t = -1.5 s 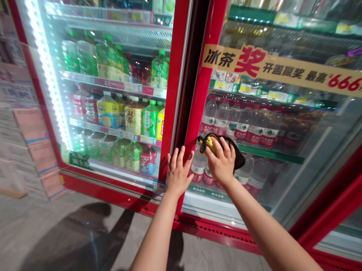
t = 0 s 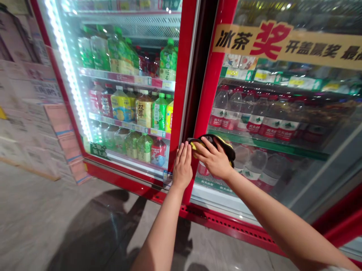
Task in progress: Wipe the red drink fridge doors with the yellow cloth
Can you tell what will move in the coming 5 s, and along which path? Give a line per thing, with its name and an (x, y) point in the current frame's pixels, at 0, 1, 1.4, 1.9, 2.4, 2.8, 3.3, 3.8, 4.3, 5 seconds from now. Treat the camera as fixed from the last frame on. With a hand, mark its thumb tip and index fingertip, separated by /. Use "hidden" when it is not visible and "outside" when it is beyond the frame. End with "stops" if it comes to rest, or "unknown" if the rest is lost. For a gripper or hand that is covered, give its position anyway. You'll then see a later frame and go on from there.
yellow and gray cleaning cloth: (215, 147) (218, 160) (220, 157) (230, 162) (249, 162) (261, 167) (291, 170) (307, 182) (303, 190) (319, 181)
left hand: (186, 162)/(189, 146) (192, 169)/(199, 154) (190, 166)/(199, 151) (203, 169)/(213, 156) (219, 165)/(230, 151) (228, 165)/(239, 150) (242, 169)/(252, 154) (256, 178)/(265, 160) (263, 188)/(281, 171) (266, 195)/(288, 182)
right hand: (200, 158)/(191, 152) (206, 167)/(198, 162) (205, 164)/(197, 158) (219, 170)/(211, 161) (234, 169)/(229, 161) (248, 174)/(242, 167) (275, 174)/(271, 166) (290, 182)/(286, 174) (290, 189)/(288, 180) (308, 186)/(321, 173)

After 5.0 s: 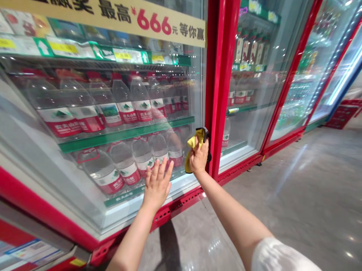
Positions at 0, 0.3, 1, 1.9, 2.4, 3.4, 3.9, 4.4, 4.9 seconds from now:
yellow and gray cleaning cloth: (196, 146) (195, 145) (208, 166) (196, 168) (199, 164) (185, 166) (167, 172) (144, 175) (134, 188)
left hand: (170, 182)/(172, 164) (174, 182)/(178, 165) (172, 191)/(179, 173) (171, 193)/(176, 177) (166, 192)/(171, 177) (146, 202)/(149, 188) (125, 214)/(122, 198) (121, 217)/(115, 203) (89, 237)/(89, 219)
right hand: (193, 153)/(194, 140) (195, 149)/(191, 140) (206, 174)/(202, 171) (195, 172)/(196, 158) (194, 168)/(197, 157) (178, 175)/(174, 167) (158, 185)/(151, 184) (135, 191)/(124, 191) (124, 206)/(114, 205)

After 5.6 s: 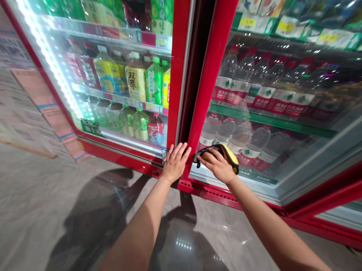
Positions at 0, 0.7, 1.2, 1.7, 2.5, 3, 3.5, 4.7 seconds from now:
yellow and gray cleaning cloth: (221, 155) (216, 144) (206, 172) (211, 162) (221, 163) (239, 164) (265, 174) (287, 183)
left hand: (182, 160)/(191, 148) (180, 159)/(188, 149) (176, 178)/(185, 166) (179, 175)/(189, 163) (186, 172)/(197, 161) (198, 170)/(212, 161) (216, 172)/(232, 168) (238, 181)/(254, 180)
right hand: (208, 162)/(197, 157) (202, 152)/(193, 145) (195, 179)/(184, 172) (202, 169)/(189, 163) (214, 172)/(200, 166) (230, 172)/(218, 166) (252, 180)/(241, 174) (278, 184)/(277, 172)

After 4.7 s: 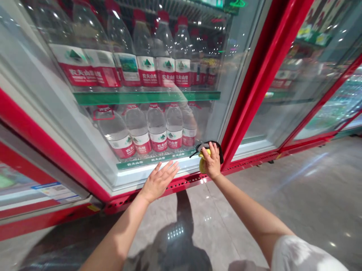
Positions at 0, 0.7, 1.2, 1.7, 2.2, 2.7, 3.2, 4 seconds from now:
yellow and gray cleaning cloth: (208, 154) (203, 166) (183, 172) (181, 175) (178, 177) (165, 182) (143, 189) (119, 170)
left hand: (166, 177)/(179, 169) (161, 182)/(174, 172) (151, 184)/(164, 173) (136, 193)/(150, 179) (120, 204)/(136, 187) (107, 212)/(122, 191) (89, 217)/(102, 195) (70, 213)/(75, 192)
right hand: (204, 158)/(199, 148) (208, 163)/(219, 155) (187, 158)/(192, 156) unknown

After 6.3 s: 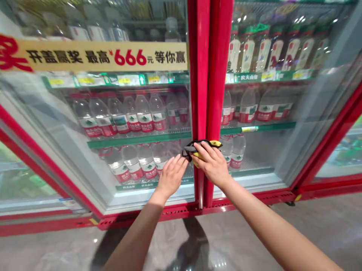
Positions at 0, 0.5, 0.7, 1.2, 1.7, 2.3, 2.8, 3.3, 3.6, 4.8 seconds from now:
yellow and gray cleaning cloth: (201, 150) (215, 162) (214, 153) (216, 156) (206, 260) hidden hidden hidden hidden hidden
red-framed glass fridge door with yellow banner: (113, 87) (98, 54) (100, 58) (87, 46) hidden hidden hidden hidden hidden hidden
left hand: (179, 171)/(189, 160) (200, 144)/(193, 129) (199, 145)/(191, 130) (201, 162)/(188, 143) unknown
right hand: (197, 164)/(191, 159) (205, 180)/(204, 179) (213, 171)/(210, 171) (219, 168)/(213, 170) (196, 258)/(180, 223) unknown

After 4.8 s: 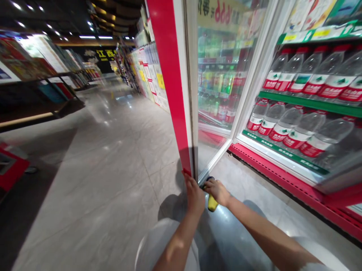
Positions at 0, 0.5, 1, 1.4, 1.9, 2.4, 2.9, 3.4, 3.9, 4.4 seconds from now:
yellow and gray cleaning cloth: (211, 196) (202, 171) (196, 153) (182, 145) (182, 149) (176, 134) (161, 111) (171, 146) (185, 158) (190, 158)
red-framed glass fridge door with yellow banner: (218, 75) (206, 73) (194, 83) (193, 90) (195, 91) (198, 85) (201, 74) (198, 82) (197, 87) (196, 92)
left hand: (194, 190)/(186, 173) (185, 179)/(175, 165) (174, 169)/(166, 154) (170, 173)/(172, 156) (169, 170)/(171, 155) (170, 166)/(173, 152) (169, 166)/(173, 153) (167, 167)/(170, 154) (172, 167)/(177, 155) (171, 168)/(177, 157)

